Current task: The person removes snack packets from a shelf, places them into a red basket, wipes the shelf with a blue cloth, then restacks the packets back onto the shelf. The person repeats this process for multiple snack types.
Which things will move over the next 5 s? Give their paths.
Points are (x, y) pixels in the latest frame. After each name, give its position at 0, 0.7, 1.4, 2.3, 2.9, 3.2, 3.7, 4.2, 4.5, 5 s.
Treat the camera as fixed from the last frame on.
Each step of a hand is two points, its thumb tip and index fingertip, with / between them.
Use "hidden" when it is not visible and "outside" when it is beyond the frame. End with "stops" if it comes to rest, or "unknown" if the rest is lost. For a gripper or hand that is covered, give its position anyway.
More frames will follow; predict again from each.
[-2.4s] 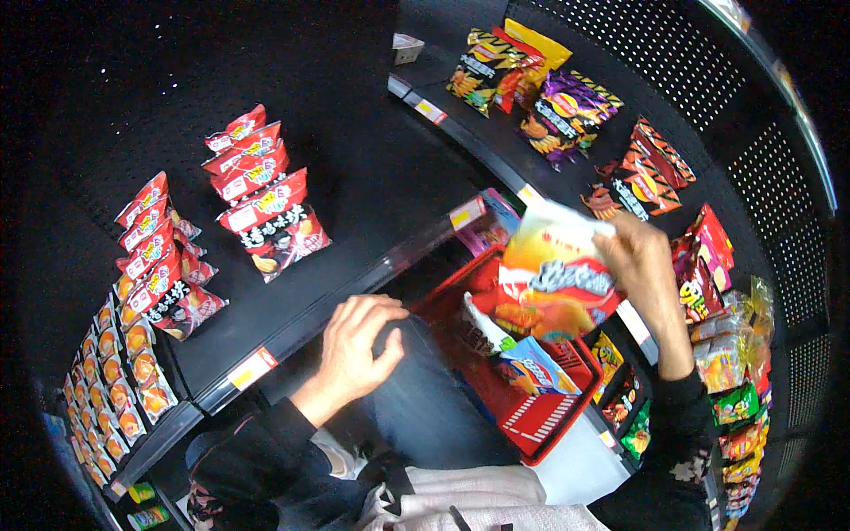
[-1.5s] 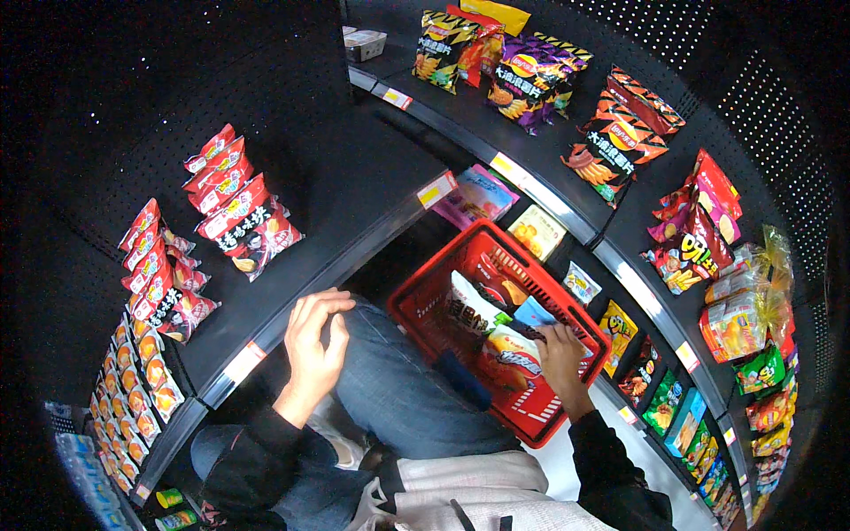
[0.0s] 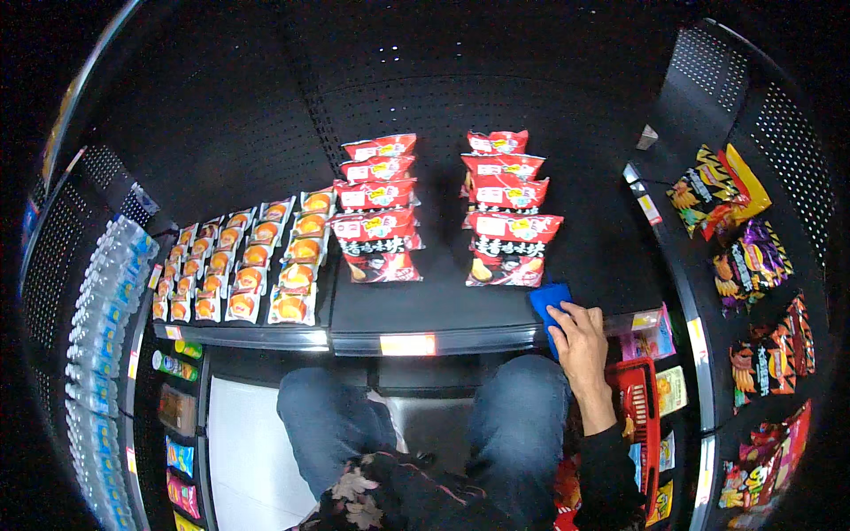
blue cloth: (551, 308) (638, 289) (616, 207) (561, 225) (620, 240) (580, 192) (544, 190) (559, 246) (591, 273) (644, 162)
right hand: (553, 329)/(553, 310) (635, 299)/(639, 290) (612, 228)/(615, 215) (564, 261)/(552, 235) (619, 270)/(612, 244) (575, 212)/(571, 197) (536, 216)/(528, 202) (560, 276)/(547, 252) (586, 297)/(580, 284) (646, 159)/(652, 157)

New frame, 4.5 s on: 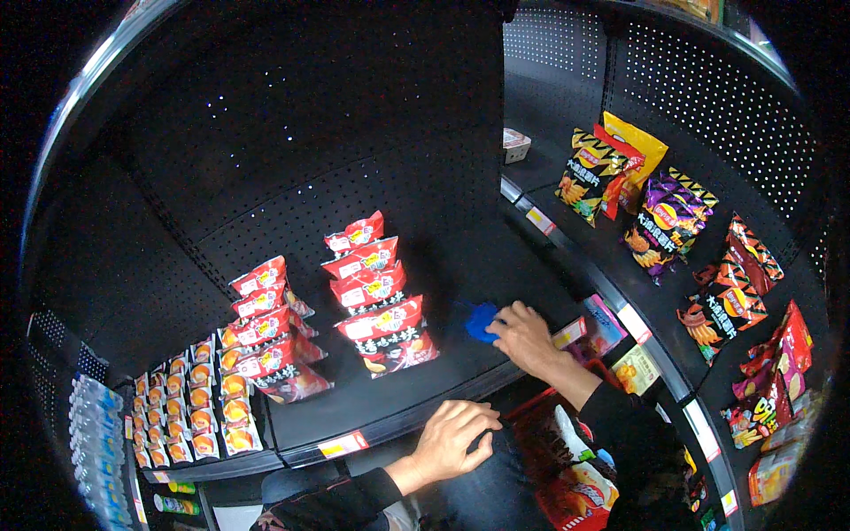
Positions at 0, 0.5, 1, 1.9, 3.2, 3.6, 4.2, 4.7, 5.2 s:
blue cloth: (485, 323) (504, 193) (484, 176) (443, 164) (423, 223) (440, 238) (481, 232) (424, 244) (441, 287)
right hand: (500, 337)/(490, 328) (511, 179)/(520, 173) (483, 167)/(498, 162) (443, 148)/(457, 146) (419, 218)/(432, 213) (437, 234)/(452, 226) (467, 227)/(493, 215) (414, 267)/(411, 257) (457, 313)/(444, 304)

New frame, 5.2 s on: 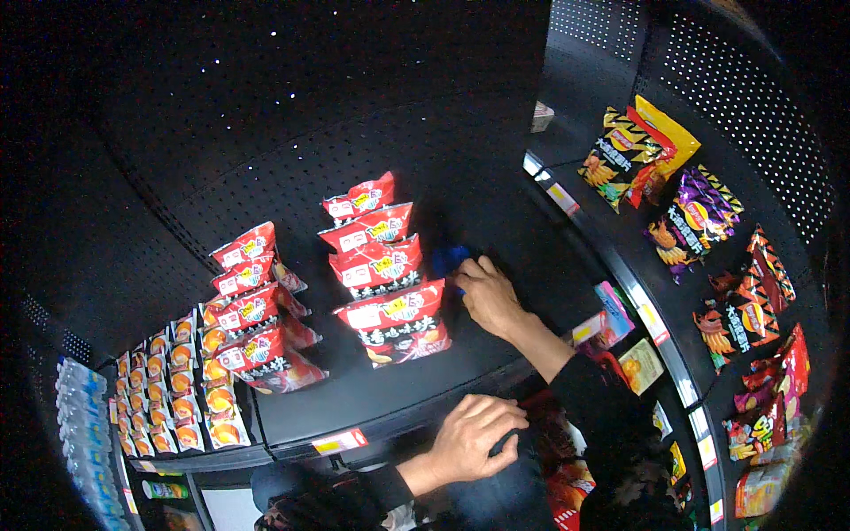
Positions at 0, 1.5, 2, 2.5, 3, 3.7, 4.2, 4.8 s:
blue cloth: (452, 263) (506, 300) (539, 355) (564, 451) (569, 471) (565, 485) (598, 436) (546, 413)
left hand: (514, 436)/(519, 425) (508, 424)/(511, 406) (485, 422)/(485, 409) (525, 473)/(530, 438) (544, 465)/(550, 446) (561, 444)/(564, 429) (478, 439)/(471, 433) (477, 434)/(470, 424)
right hand: (468, 293)/(454, 282) (504, 322)/(498, 305) (553, 337)/(542, 318) (588, 407)/(562, 373) (557, 458)/(549, 407) (572, 451)/(569, 443) (605, 412)/(602, 402) (537, 413)/(542, 403)

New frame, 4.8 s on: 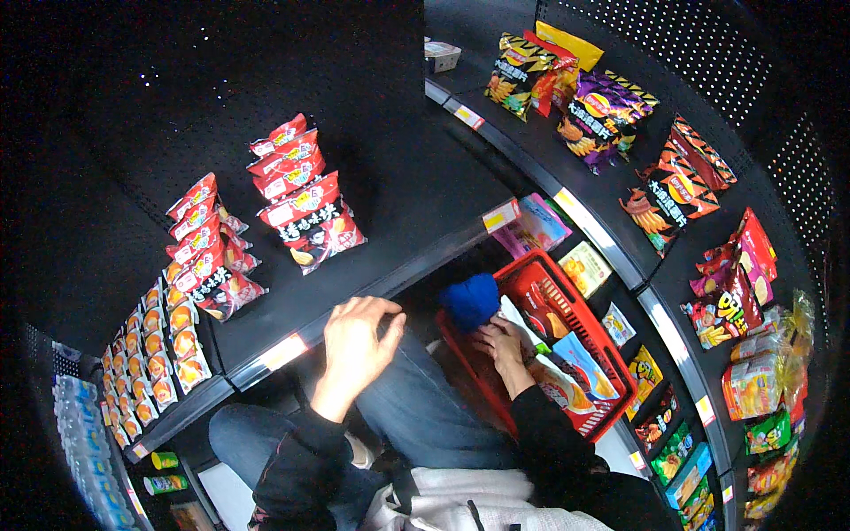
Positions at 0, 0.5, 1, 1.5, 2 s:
left hand: (401, 319)/(393, 312) (387, 309)/(383, 302) (416, 302)/(409, 293) (427, 294)/(418, 287) (435, 293)/(421, 289)
right hand: (485, 324)/(491, 316) (482, 391)/(488, 374) (488, 384)/(484, 369) (559, 371)/(569, 358) (570, 405)/(575, 404)

